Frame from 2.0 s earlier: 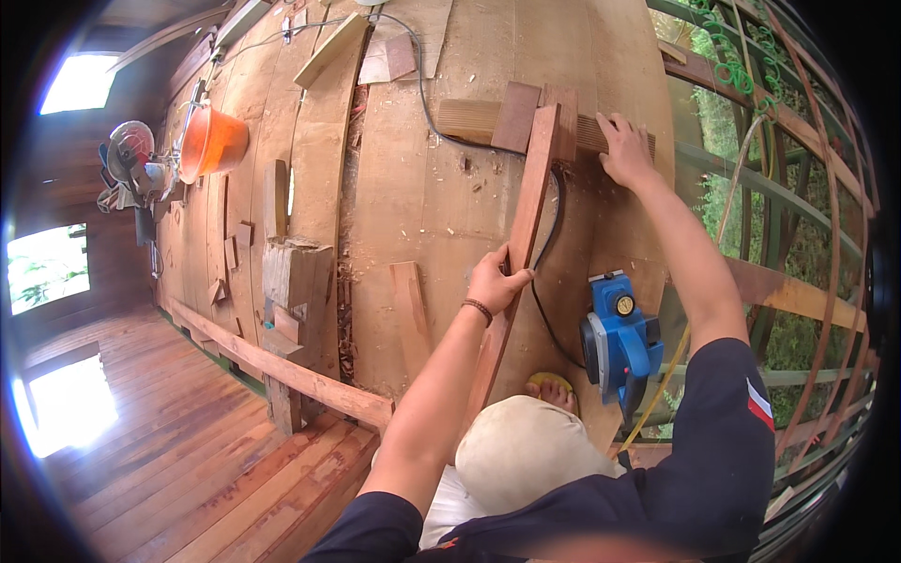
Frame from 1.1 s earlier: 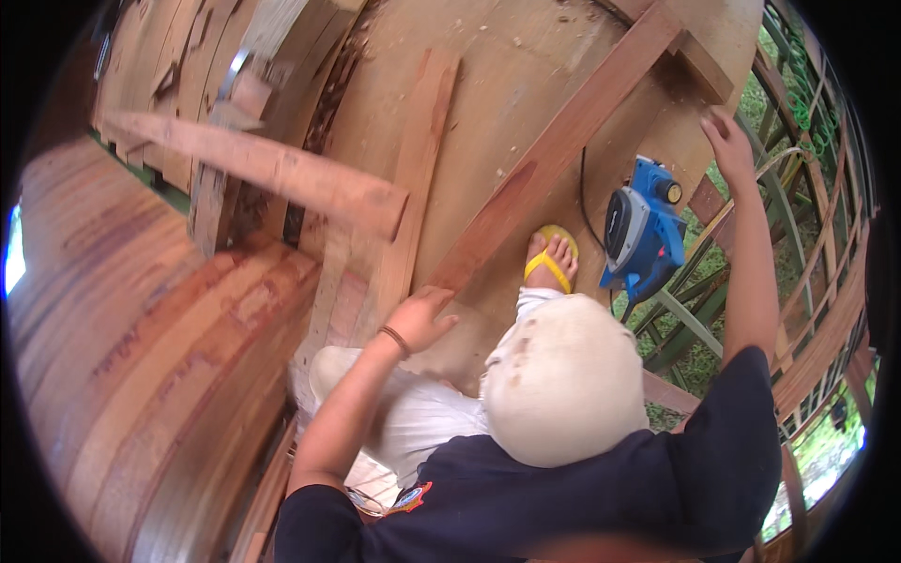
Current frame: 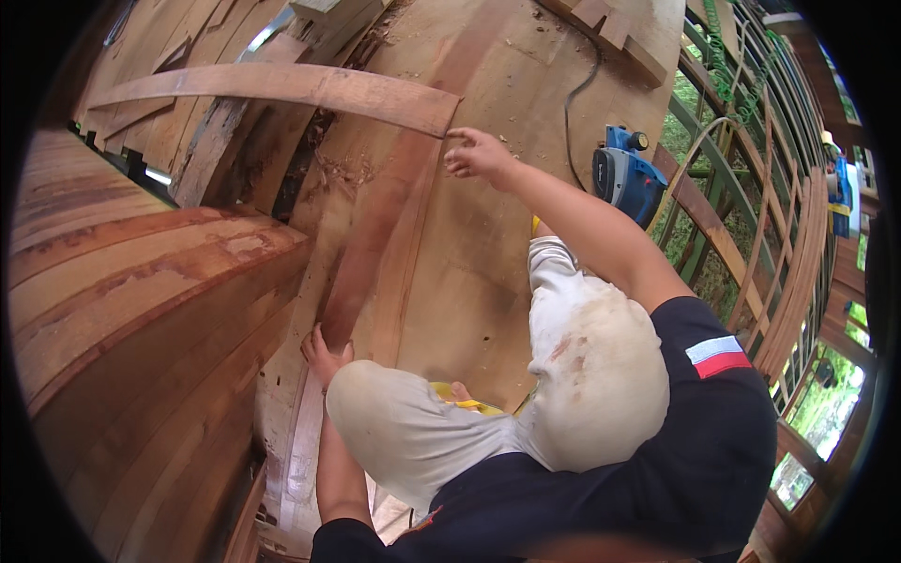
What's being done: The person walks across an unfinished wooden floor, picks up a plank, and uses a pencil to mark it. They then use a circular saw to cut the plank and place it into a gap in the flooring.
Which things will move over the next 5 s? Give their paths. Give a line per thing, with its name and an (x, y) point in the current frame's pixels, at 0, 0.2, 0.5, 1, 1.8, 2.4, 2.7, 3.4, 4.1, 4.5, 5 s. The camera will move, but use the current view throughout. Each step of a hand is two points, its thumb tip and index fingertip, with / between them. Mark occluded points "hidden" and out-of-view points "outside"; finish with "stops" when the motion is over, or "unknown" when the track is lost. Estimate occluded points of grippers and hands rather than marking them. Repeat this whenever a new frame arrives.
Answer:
dark reddish wooden plank: (380, 204) (356, 173) stops
pale wooden plank: (390, 303) (390, 303) (390, 303) (437, 274) (497, 224) (503, 220) (492, 224) (495, 233) (518, 207) stops
left hand: (345, 344)/(318, 323) (375, 349)/(348, 322) (397, 330)/(371, 308) (428, 339)/(416, 306) (498, 250)/(494, 235) (506, 244)/(499, 214) (489, 258)/(486, 221) (499, 256)/(489, 223) (556, 229)/(538, 208) (537, 218)/(523, 201) (536, 213)/(523, 212)
right hand: (451, 153)/(446, 140) (496, 173)/(494, 163) (581, 191)/(582, 182) (548, 222)/(547, 214) (522, 172)/(533, 170) (528, 163)/(544, 160) (527, 160)/(541, 159) (633, 107)/(642, 91) (639, 77)/(635, 51) (628, 25)/(631, 27) (617, 17)/(615, 24)

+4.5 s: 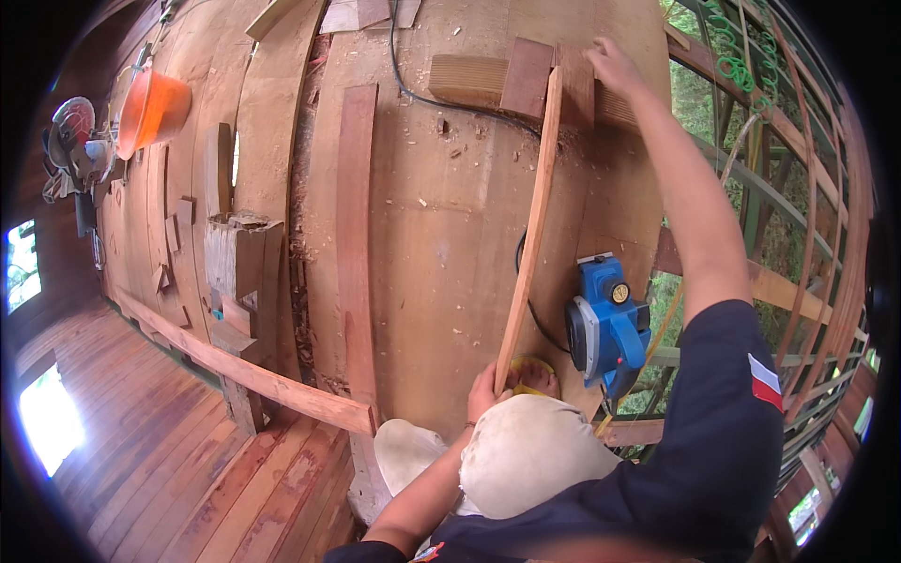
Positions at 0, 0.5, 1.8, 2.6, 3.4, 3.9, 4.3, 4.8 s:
blue electric planer: (608, 325) (608, 325) (609, 327) (644, 352) (645, 558) (655, 449) (723, 432) (773, 268)
left hand: (513, 389)/(501, 366) (516, 377)/(506, 370) (504, 407)/(492, 391) outside outside outside outside outside/(450, 561)
right hand: (580, 48)/(586, 42) (560, 41)/(563, 49) (634, 340)/(640, 321) (656, 346)/(664, 308) outside/(672, 559) (661, 466)/(682, 422) (733, 462)/(760, 407) (795, 313)/(793, 242)

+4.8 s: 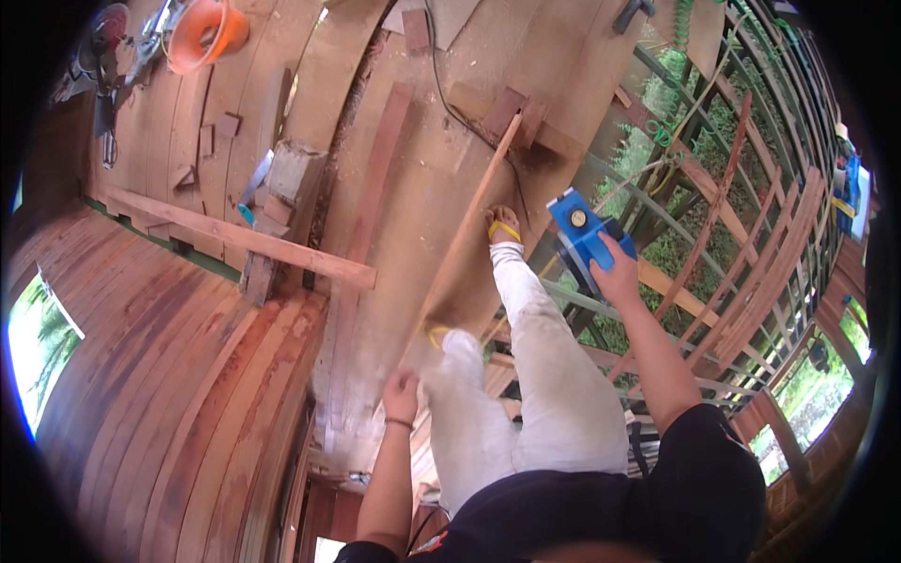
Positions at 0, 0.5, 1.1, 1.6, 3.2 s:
pale wooden plank: (445, 270) (447, 261) (460, 250) (445, 278) (483, 322)
blue electric planer: (590, 243) (557, 175) (557, 156) (559, 158) (267, 68)
left hand: (414, 377)/(412, 372) (481, 232)/(461, 212) (478, 213)/(474, 204) (475, 222)/(461, 207) (532, 298)/(523, 276)
right hand: (595, 264)/(603, 236) (559, 172)/(565, 154) (545, 150)/(547, 135) (550, 142)/(553, 129) unknown

